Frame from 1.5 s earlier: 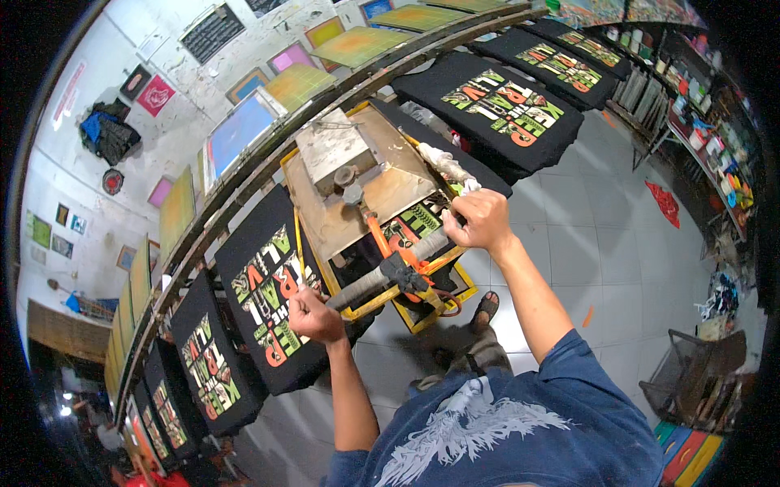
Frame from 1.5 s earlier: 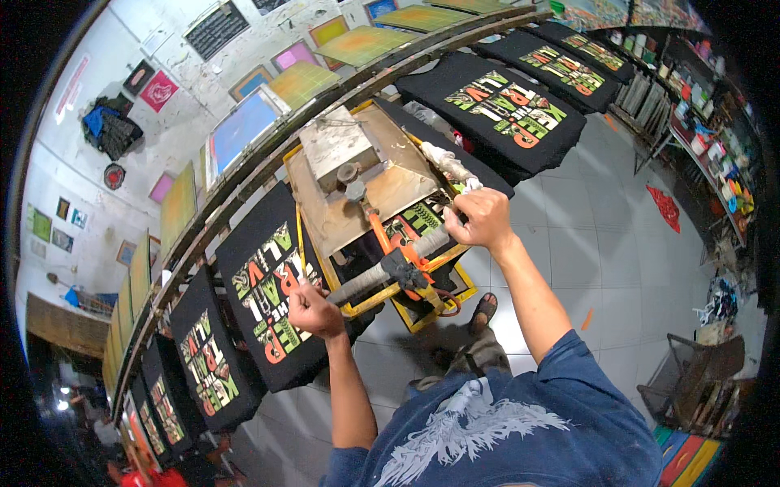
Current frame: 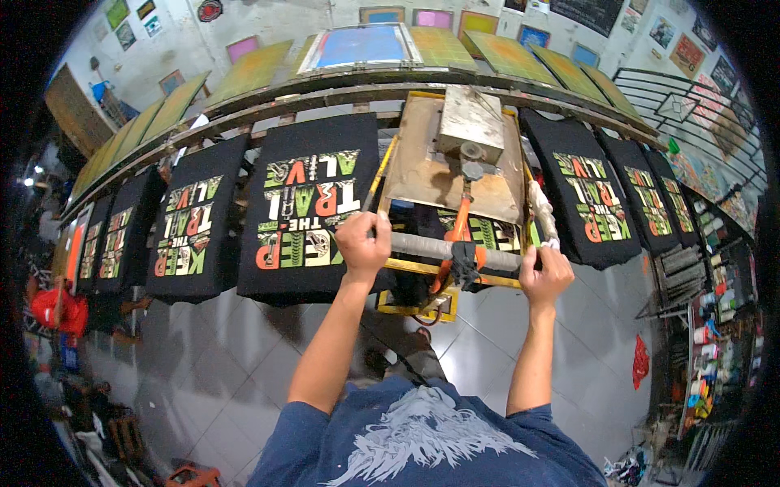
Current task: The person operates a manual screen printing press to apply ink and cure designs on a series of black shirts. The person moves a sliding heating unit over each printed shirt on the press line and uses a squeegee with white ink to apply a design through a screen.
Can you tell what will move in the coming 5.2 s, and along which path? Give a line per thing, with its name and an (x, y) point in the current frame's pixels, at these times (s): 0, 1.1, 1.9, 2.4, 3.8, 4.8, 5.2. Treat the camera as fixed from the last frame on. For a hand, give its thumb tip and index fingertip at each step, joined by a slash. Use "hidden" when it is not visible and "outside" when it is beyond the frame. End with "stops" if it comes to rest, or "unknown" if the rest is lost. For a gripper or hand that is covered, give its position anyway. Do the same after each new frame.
yellow-framed metal heating unit: (463, 183) (469, 183) (476, 267) (474, 302) stops
left hand: (381, 212)/(377, 228) (359, 221)/(341, 196) (359, 307)/(350, 277) (350, 353)/(338, 318) (395, 325)/(378, 325) stops
right hand: (532, 247)/(536, 257) (514, 247)/(525, 258) (519, 344)/(530, 358) (512, 386)/(523, 399) (517, 388)/(523, 395) (510, 392)/(518, 397) (510, 391)/(518, 398)

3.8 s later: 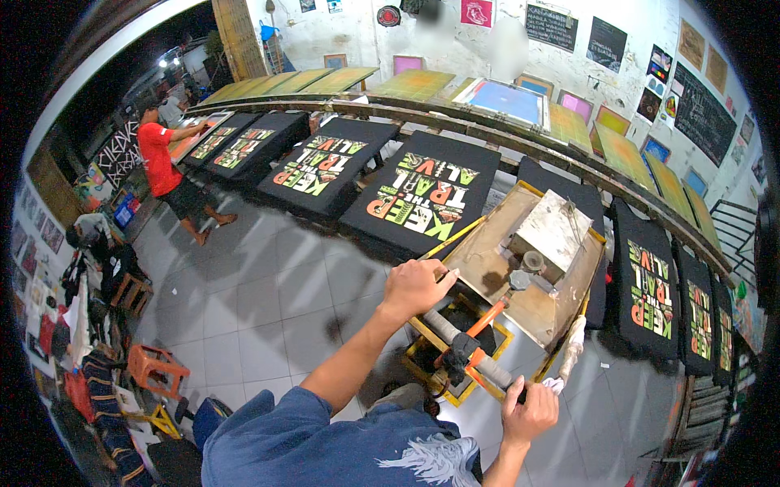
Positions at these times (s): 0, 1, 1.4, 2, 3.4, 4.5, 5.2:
yellow-framed metal heating unit: (518, 282) (518, 282) (519, 280) (515, 280) (447, 250) (435, 186) (451, 183)
left hand: (456, 274)/(441, 275) (454, 271)/(440, 273) (452, 270)/(439, 270) (456, 279)/(447, 280) (415, 351)/(377, 335) (414, 242)/(380, 244) (417, 238)/(387, 234)
right hand: (524, 379)/(526, 392) (516, 381)/(521, 391) (517, 381)/(520, 393) (528, 384)/(529, 396) (517, 327)/(522, 335) (492, 216)/(498, 226) (498, 208)/(503, 217)

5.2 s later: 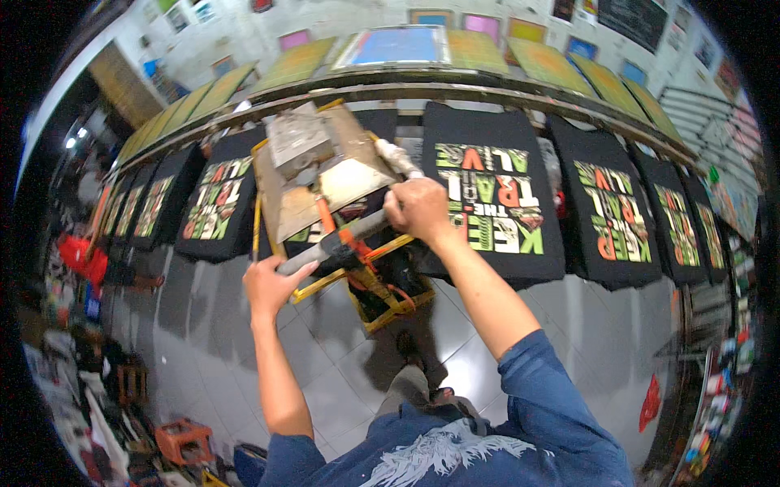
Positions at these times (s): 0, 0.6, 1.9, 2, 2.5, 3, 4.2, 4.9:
yellow-framed metal heating unit: (324, 189) (326, 180) (323, 184) (320, 184) (317, 187) (312, 187) (305, 186) (306, 186)
left hand: (311, 267)/(282, 272) (311, 276)/(284, 278) (314, 283)/(287, 279) (313, 284)/(287, 281) (316, 283)/(288, 285) (320, 278)/(291, 281) (324, 271)/(295, 275) (326, 272)/(295, 277)
right hand: (390, 195)/(401, 202) (463, 231)/(479, 204) (474, 186)/(488, 167) (470, 181)/(483, 162) (467, 178)/(477, 160) (411, 161)/(413, 137) (386, 199)/(400, 211) (389, 199)/(402, 209)

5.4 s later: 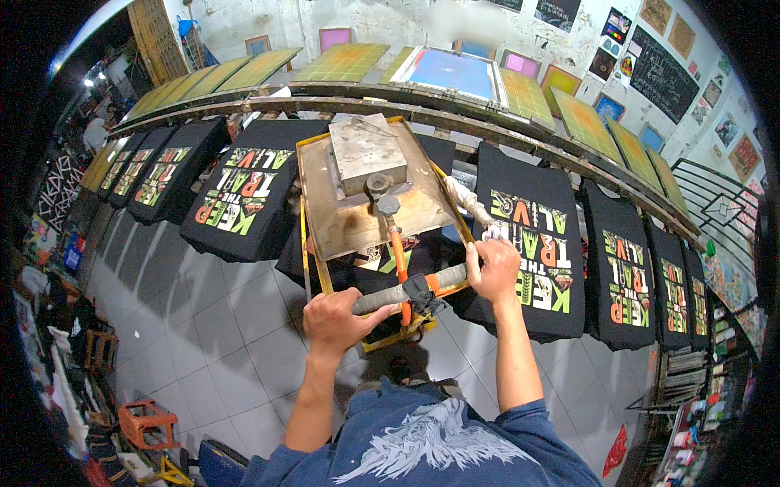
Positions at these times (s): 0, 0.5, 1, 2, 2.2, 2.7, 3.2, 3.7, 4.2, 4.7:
yellow-framed metal heating unit: (385, 211) (383, 219) (370, 279) (341, 277) (332, 275) stops
left hand: (393, 307)/(353, 308) (379, 309)/(342, 300) (323, 350)/(287, 336) (280, 322)/(260, 313) (277, 319)/(257, 314) (275, 314)/(257, 312) (278, 309)/(262, 306) (275, 308)/(258, 308) (278, 307)/(263, 306) (277, 301)/(262, 303)
right hand: (470, 245)/(477, 258) (464, 253)/(468, 267) (415, 356)/(427, 373) (366, 380)/(373, 401) (373, 389)/(374, 403) (373, 391)/(372, 401) (368, 385)/(368, 396) (368, 385)/(370, 395) (371, 382)/(373, 395) (363, 372)/(370, 387)

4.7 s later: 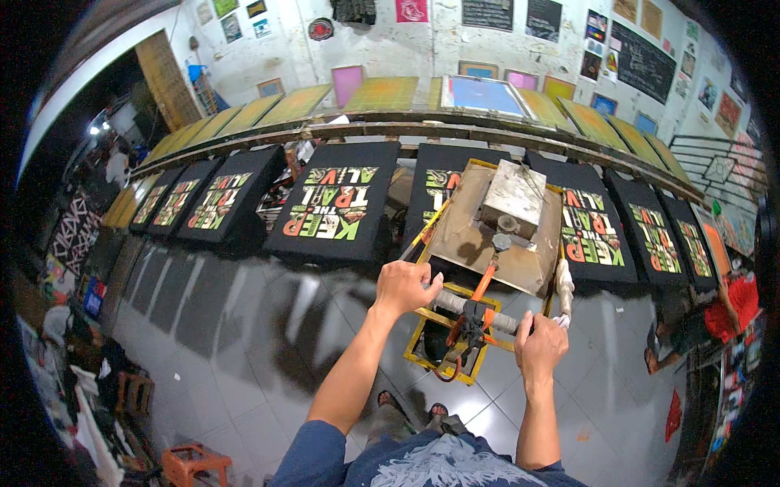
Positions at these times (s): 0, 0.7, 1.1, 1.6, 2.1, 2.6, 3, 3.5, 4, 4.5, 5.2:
yellow-framed metal heating unit: (496, 243) (491, 252) (452, 264) (442, 260) (440, 265) (429, 253) (422, 248) stops
left hand: (440, 277)/(420, 283) (436, 288)/(415, 296) (410, 328)/(388, 339) (379, 310)/(362, 324) (368, 316)/(352, 330) (329, 305)/(315, 321) (325, 310)/(311, 327) (332, 315)/(322, 331) (339, 319)/(331, 334) stops
right hand: (529, 313)/(533, 327) (530, 315)/(532, 327) (515, 328)/(519, 338) (490, 322)/(495, 335) (485, 329)/(490, 342) (441, 327)/(453, 343) (438, 333)/(455, 346) (447, 335)/(463, 348) (458, 336)/(469, 347) stops

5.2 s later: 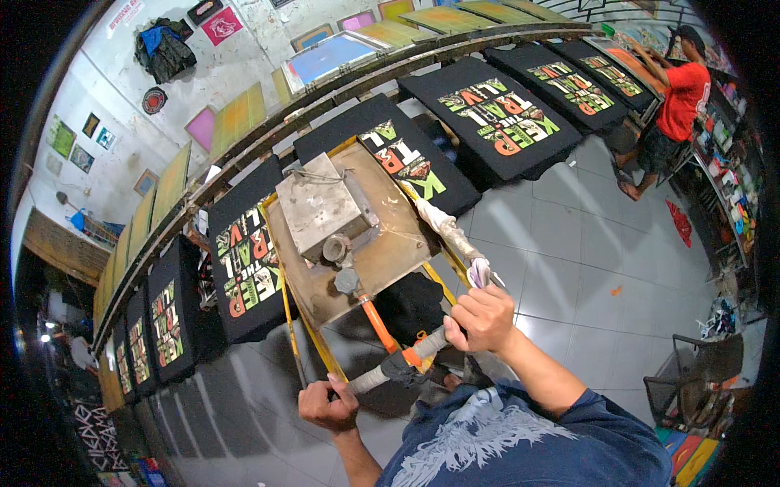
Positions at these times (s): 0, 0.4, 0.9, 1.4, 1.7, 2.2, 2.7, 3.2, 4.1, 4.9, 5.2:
yellow-framed metal heating unit: (350, 265) (353, 261) (367, 253) (404, 219) (424, 208) (420, 201) (423, 210) (413, 220) (382, 267) (315, 285) (296, 283)
left hand: (330, 374)/(334, 392) (327, 374)/(332, 391) (341, 370)/(346, 391) (379, 327)/(383, 344) (396, 290)/(396, 311) (412, 265)/(407, 287) (410, 276)/(403, 294) (405, 295)/(391, 314) (400, 361)/(390, 389) (400, 375)/(365, 401) (343, 370)/(325, 399)
right hand: (446, 317)/(465, 322) (444, 318)/(466, 320) (457, 307)/(479, 306) (502, 262)/(519, 270) (520, 251)/(535, 259) (532, 226)/(543, 239) (541, 238)/(550, 252) (528, 252)/(538, 266) (501, 279)/(513, 286) (426, 262)/(437, 262) (387, 272)/(399, 273)

